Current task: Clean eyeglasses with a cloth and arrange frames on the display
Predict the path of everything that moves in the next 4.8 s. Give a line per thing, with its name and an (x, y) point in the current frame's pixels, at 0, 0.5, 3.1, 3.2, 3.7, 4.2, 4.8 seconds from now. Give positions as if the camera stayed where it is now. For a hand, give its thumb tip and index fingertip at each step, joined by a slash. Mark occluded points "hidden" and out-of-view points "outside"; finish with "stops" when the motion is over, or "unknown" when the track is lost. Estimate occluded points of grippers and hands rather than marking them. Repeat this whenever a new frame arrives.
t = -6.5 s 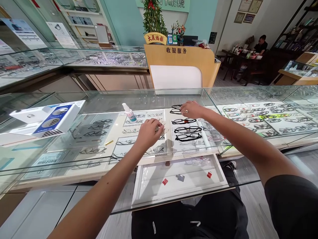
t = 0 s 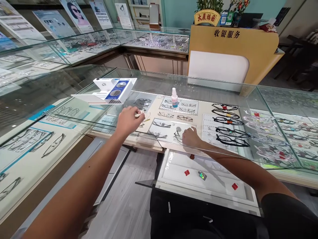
cream cleaning cloth: (138, 115) (137, 115) (137, 114) (137, 114) (137, 114) (137, 115) (127, 115)
two dark thin-framed glasses: (182, 135) (197, 187) (192, 126) stops
thin brown-framed glasses: (185, 118) (185, 118) (185, 118) (185, 118) (185, 115) (187, 126) (198, 172)
left hand: (143, 115)/(138, 117) (143, 115)/(139, 116) (141, 114)/(136, 117) (141, 114)/(136, 117) (141, 114)/(136, 117) (141, 114)/(138, 116) (152, 108)/(146, 101)
right hand: (184, 141)/(184, 142) (197, 189)/(200, 191) (184, 118)/(185, 114) (185, 119)/(186, 115) (182, 116)/(184, 115) unknown

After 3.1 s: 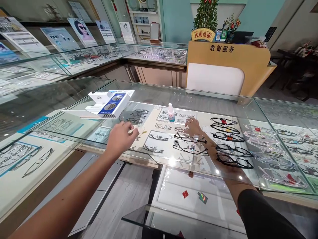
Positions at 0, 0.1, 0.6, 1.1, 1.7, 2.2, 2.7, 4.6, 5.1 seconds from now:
small spray bottle: (171, 113) (171, 113) (171, 113) (171, 113) (171, 113) (160, 111) (149, 115) stops
cream cleaning cloth: (132, 131) (131, 131) (131, 131) (131, 131) (121, 132) stops
thin brown-framed glasses: (183, 129) (183, 129) (183, 127) (186, 142) (197, 209) (198, 129) (188, 122) (191, 124) (191, 124)
left hand: (136, 130)/(131, 133) (136, 130)/(131, 133) (136, 130)/(131, 133) (136, 130)/(133, 132) (148, 123)/(142, 116) (165, 117)/(162, 114) (154, 120)/(152, 119) stops

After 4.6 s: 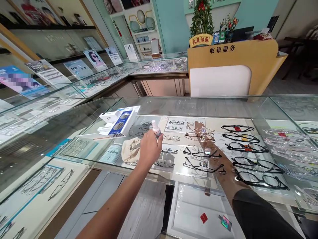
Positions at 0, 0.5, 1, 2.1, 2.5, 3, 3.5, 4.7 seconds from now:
light rimless glasses: hidden hidden (200, 203) (199, 117) stops
left hand: (161, 134)/(159, 136) (160, 134)/(158, 135) (163, 135)/(160, 133) (163, 133)/(160, 133) (164, 134)/(158, 132) (163, 142)/(150, 135) (270, 185)/(263, 176) (264, 168)/(254, 164)

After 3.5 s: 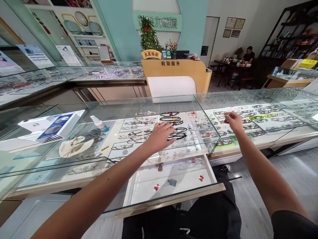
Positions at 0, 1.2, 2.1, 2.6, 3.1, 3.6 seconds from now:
left hand: (176, 138)/(175, 135) (176, 131)/(172, 131) (202, 132)/(200, 130) (200, 129)/(199, 128) (199, 126)/(198, 125) (198, 134)/(197, 130)

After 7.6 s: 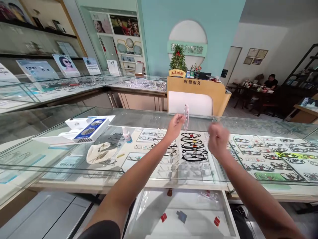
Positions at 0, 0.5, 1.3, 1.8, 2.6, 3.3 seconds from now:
clear pink glasses: (186, 116) (190, 121) (189, 121) (193, 122) (188, 120) (190, 124)
left hand: (187, 117)/(185, 120) (189, 125)/(187, 128) (189, 126)/(187, 127) (192, 129)/(190, 129) (189, 126)/(187, 127) (192, 130)/(189, 129)

